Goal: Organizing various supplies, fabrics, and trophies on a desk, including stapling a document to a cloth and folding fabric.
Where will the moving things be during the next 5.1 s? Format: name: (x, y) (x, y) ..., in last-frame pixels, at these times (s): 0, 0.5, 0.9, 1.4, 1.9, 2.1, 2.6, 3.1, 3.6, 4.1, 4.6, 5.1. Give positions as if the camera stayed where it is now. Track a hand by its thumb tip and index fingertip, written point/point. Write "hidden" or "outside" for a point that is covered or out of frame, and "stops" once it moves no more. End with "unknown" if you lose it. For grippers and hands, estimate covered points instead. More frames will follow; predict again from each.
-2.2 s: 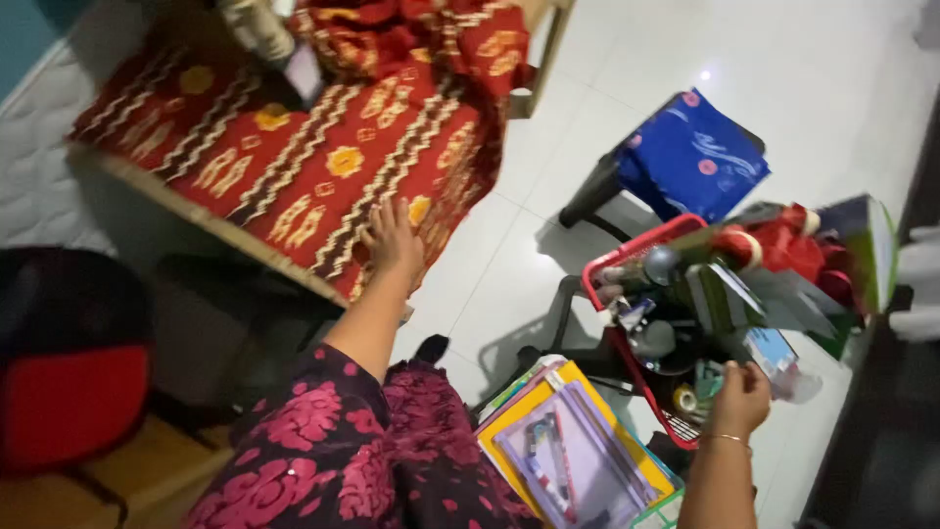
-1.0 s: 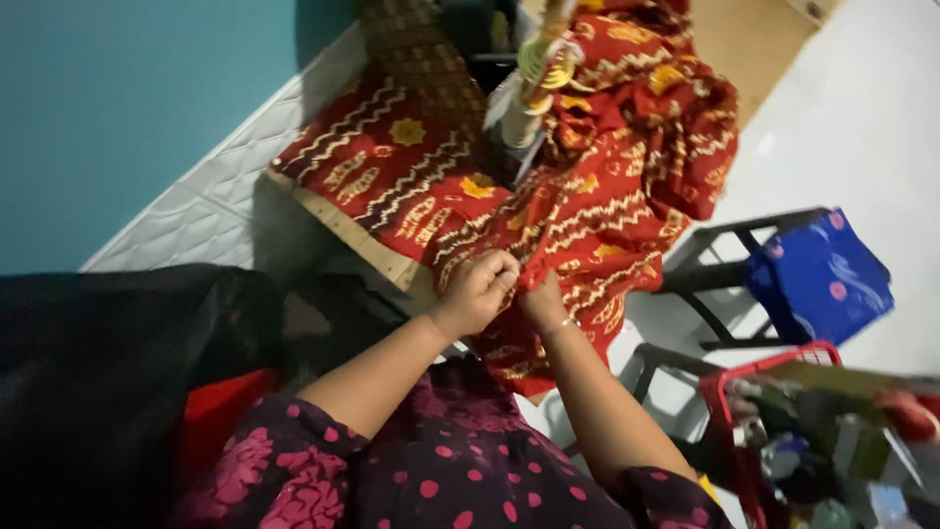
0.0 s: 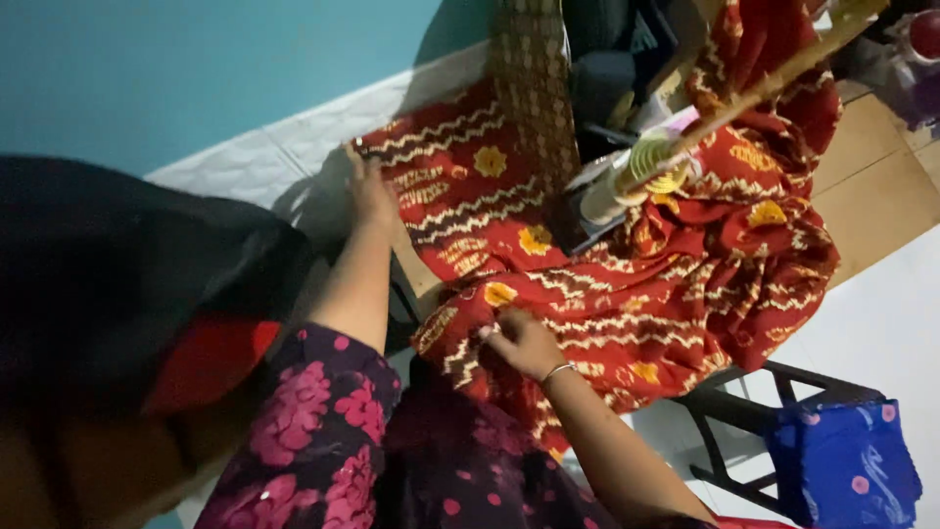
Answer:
red patterned cloth: (587, 279) (569, 273) (571, 276) (576, 277) (604, 280) (604, 256) (604, 256) (692, 221) (721, 239) (735, 252) (664, 278) (653, 269)
gold trophy with black base: (654, 162) (654, 162) (654, 162) (654, 162) (678, 172) (663, 171) (810, 81) outside outside outside outside outside
white product box with pink print: (673, 129) (673, 129) (673, 129) (673, 129) (673, 129) (673, 129) (673, 129) (673, 129) (673, 129) (673, 129) (750, 163) (826, 131)
left hand: (390, 179)/(378, 154) (359, 148)/(352, 149) (353, 148)/(351, 148) (367, 142)/(365, 136) (554, 312)/(557, 253) (559, 335)/(552, 268) (535, 298)/(539, 262) (726, 227)/(730, 180) (836, 259)/(834, 254) (793, 190)/(772, 179) (782, 319)/(773, 301) (682, 246)/(672, 231)
right hand: (487, 327)/(500, 318) (496, 266)/(514, 249) (496, 265)/(525, 246) (495, 264)/(524, 243) (596, 234)/(647, 201) (593, 232)/(633, 189) (656, 190)/(695, 143) outside outside outside (773, 180)/(794, 133) (800, 169)/(812, 130)

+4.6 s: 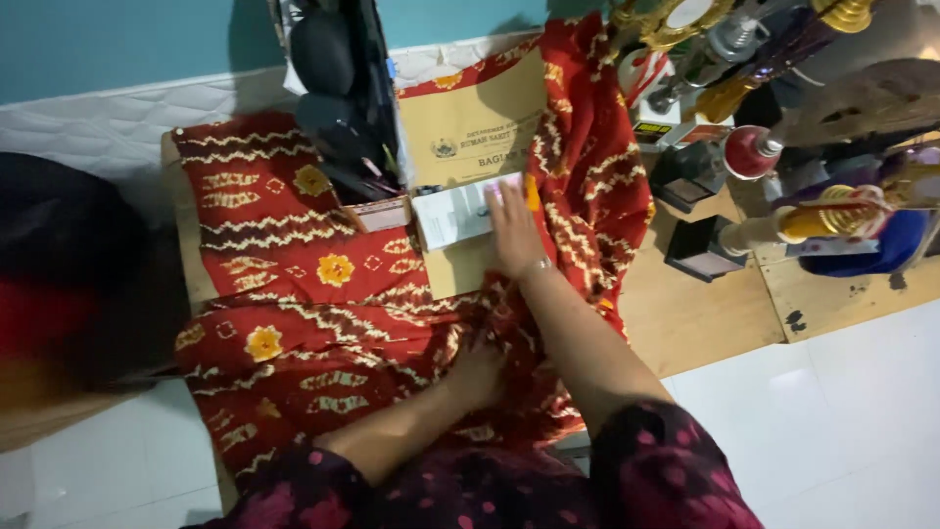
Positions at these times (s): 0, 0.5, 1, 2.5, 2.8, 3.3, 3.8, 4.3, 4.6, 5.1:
red patterned cloth: (411, 316) (413, 306) (413, 306) (442, 312) (441, 314) (437, 325) (437, 322) (429, 326) (431, 322) (440, 320)
white product box with pink print: (467, 212) (486, 185) (648, 276) (665, 312) stops
large tan printed envelope: (473, 147) (473, 147) (477, 165) (497, 170) (507, 164) (517, 168) (522, 182) (514, 186) (511, 187) (506, 182)
left hand: (499, 374)/(501, 355) (424, 285)/(421, 269) (447, 265)/(444, 260) (476, 256)/(457, 237) (509, 266)/(498, 246) (556, 276)/(528, 244) (528, 325)/(516, 279) (499, 316)/(496, 325) (489, 291)/(489, 265) (491, 293)/(486, 282)
right hand: (489, 232)/(493, 189) (468, 220)/(489, 186) (620, 298)/(680, 288) (547, 277)/(560, 248) (577, 257)/(600, 225) (544, 273)/(542, 240) (580, 283)/(575, 267) (578, 287)/(576, 275) (579, 292)/(575, 276) (574, 298)/(569, 277)

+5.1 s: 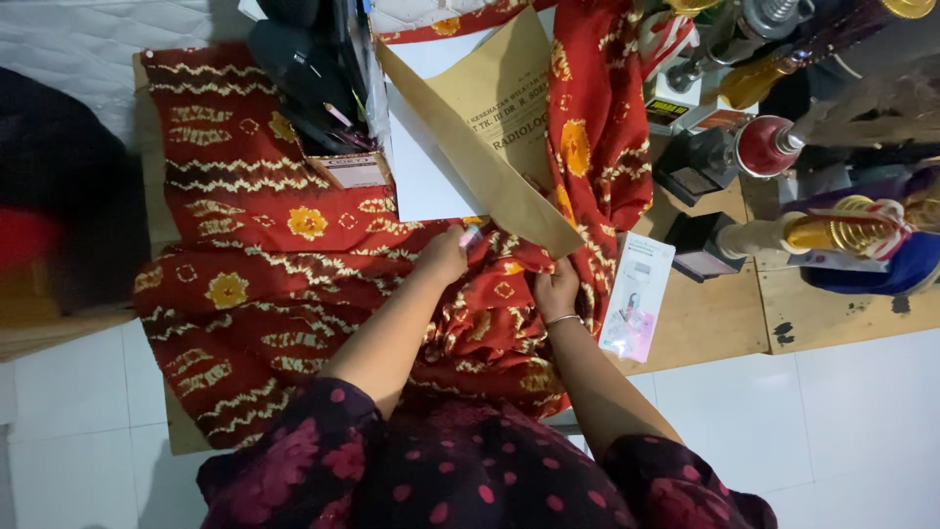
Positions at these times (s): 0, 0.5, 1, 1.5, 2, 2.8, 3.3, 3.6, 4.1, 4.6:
red patterned cloth: (404, 272) (407, 244) stops
large tan printed envelope: (492, 132) (479, 136) (491, 105) stops
small pink and blue card pack: (468, 237) (411, 241) (534, 280) (759, 313) (783, 267) (798, 276) (798, 288) stops
patterned file holder with supplies: (320, 85) (320, 85) (320, 85) (320, 85) (320, 85) (320, 85) (320, 85) (345, 33) (339, 8) (320, 40)
left hand: (462, 250)/(458, 239) (408, 242)/(404, 225) (521, 286)/(521, 264) (626, 276)/(624, 265) (738, 242)/(737, 218) (719, 251)/(712, 233) (547, 187)/(523, 157) (376, 146)/(337, 136) (311, 96)/(303, 61) (311, 124)/(296, 104)
right hand: (546, 264)/(543, 240) (503, 281)/(518, 244) (542, 277)/(536, 266) (778, 315)/(775, 313) (802, 262)/(799, 260) (829, 278)/(836, 274) (775, 264)/(787, 251) (594, 261)/(588, 243) (388, 40)/(394, 14) (353, 90)/(344, 31)

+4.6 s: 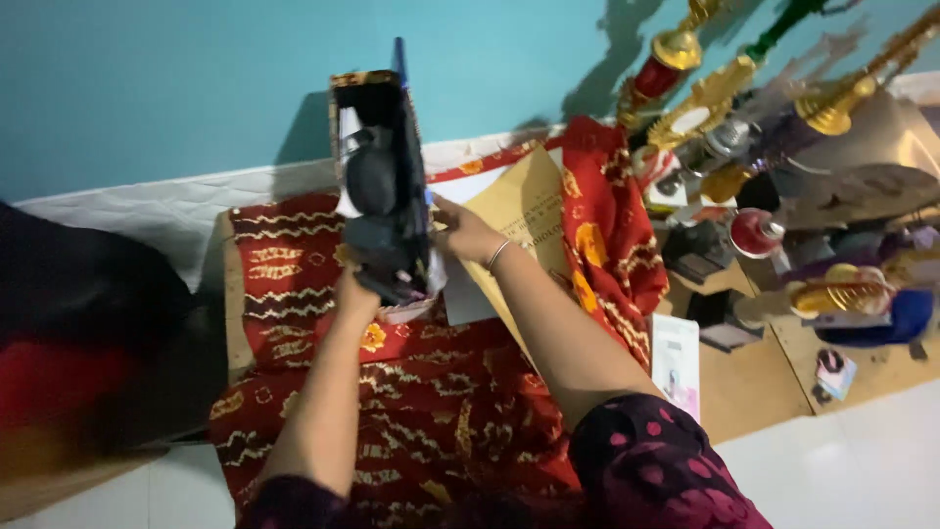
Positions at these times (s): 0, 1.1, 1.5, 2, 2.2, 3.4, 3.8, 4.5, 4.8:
patterned file holder with supplies: (385, 191) (521, 275) (835, 389) outside outside outside outside outside outside
left hand: (385, 267)/(369, 250) (519, 406)/(510, 375) (826, 528)/(801, 493) (863, 507)/(890, 438) (879, 503)/(918, 436) outside outside outside outside
right hand: (434, 242)/(424, 193) (660, 424)/(654, 335) outside outside outside outside outside outside outside

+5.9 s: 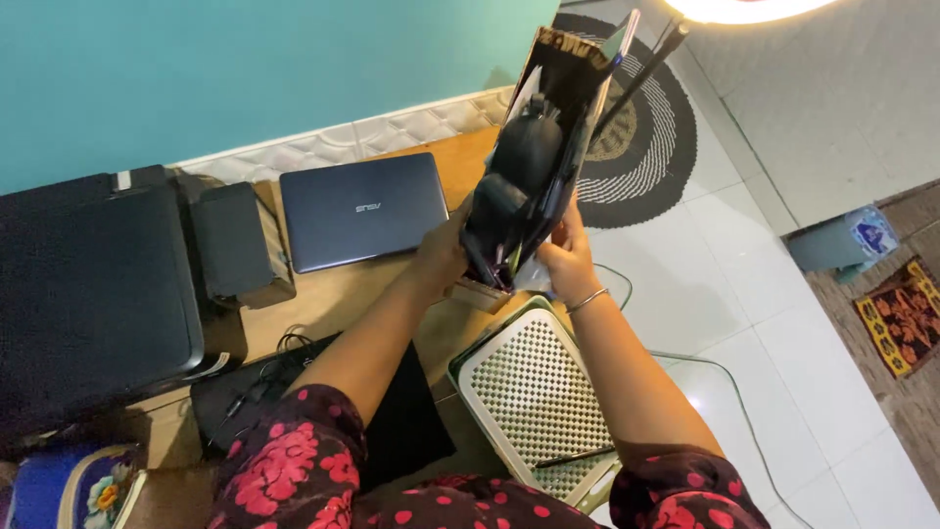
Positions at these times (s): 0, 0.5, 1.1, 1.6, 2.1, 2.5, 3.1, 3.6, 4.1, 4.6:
patterned file holder with supplies: (532, 169) (521, 187) (504, 195) (504, 195) (504, 195) hidden hidden hidden hidden hidden
blue stapler: hidden hidden (593, 233) (370, 298) outside outside outside outside outside outside
left hand: (467, 241)/(474, 191) (453, 264)/(452, 216) (441, 282)/(419, 233) (254, 379)/(226, 345) outside outside outside outside outside outside
right hand: (539, 253)/(555, 175) (547, 237)/(548, 220) (587, 239)/(594, 228) (350, 315)/(359, 256) outside outside outside outside outside outside

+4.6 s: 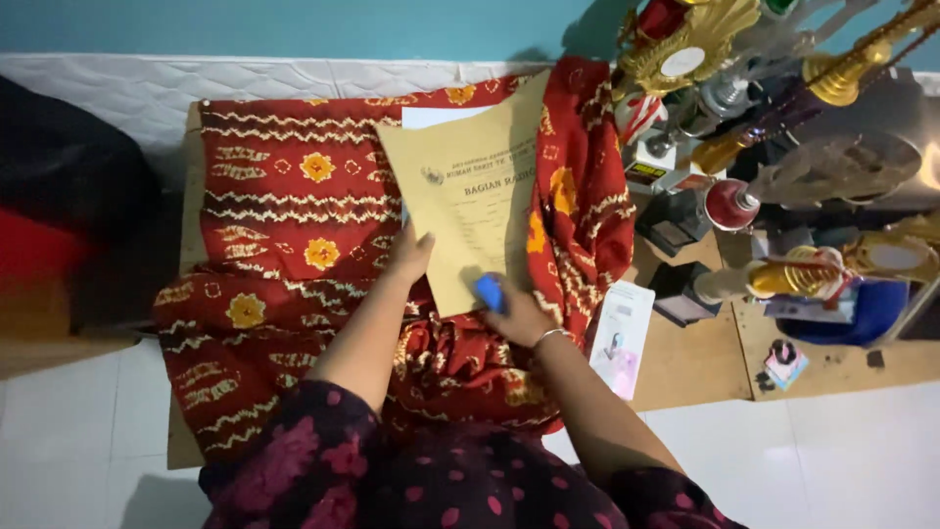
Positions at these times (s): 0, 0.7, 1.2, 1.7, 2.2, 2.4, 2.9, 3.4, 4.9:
red patterned cloth: (389, 279) (389, 279) (389, 279) (389, 279) (389, 279) (389, 279) (452, 354) (467, 335) (473, 416)
large tan printed envelope: (470, 198) (506, 178) (544, 198) (512, 181) (364, 243) (351, 280) (347, 275) (218, 278) (270, 328)
white paper sheets: (433, 118) (433, 118) (451, 211) (445, 192) (322, 312) (423, 176) (471, 231) (406, 229) (372, 136)
blue stapler: (489, 292) (543, 257) (501, 273) (457, 291) (411, 309) (388, 337) (551, 278) (555, 269) (438, 347)
left hand: (432, 235)/(418, 215) (481, 197)/(466, 158) (422, 233)/(400, 229) (423, 224)/(420, 197) (318, 314)/(306, 290) (276, 327)/(298, 323) (272, 333)/(262, 315) (128, 357)/(122, 317) (251, 491)/(222, 469)
right hand: (487, 317)/(489, 276) (527, 280)/(527, 249) (560, 291)/(567, 278) (543, 284)/(548, 266) (424, 339)/(389, 310) (388, 386)/(365, 340) (547, 287)/(553, 260) (544, 287)/(538, 269) (398, 318)/(387, 318)

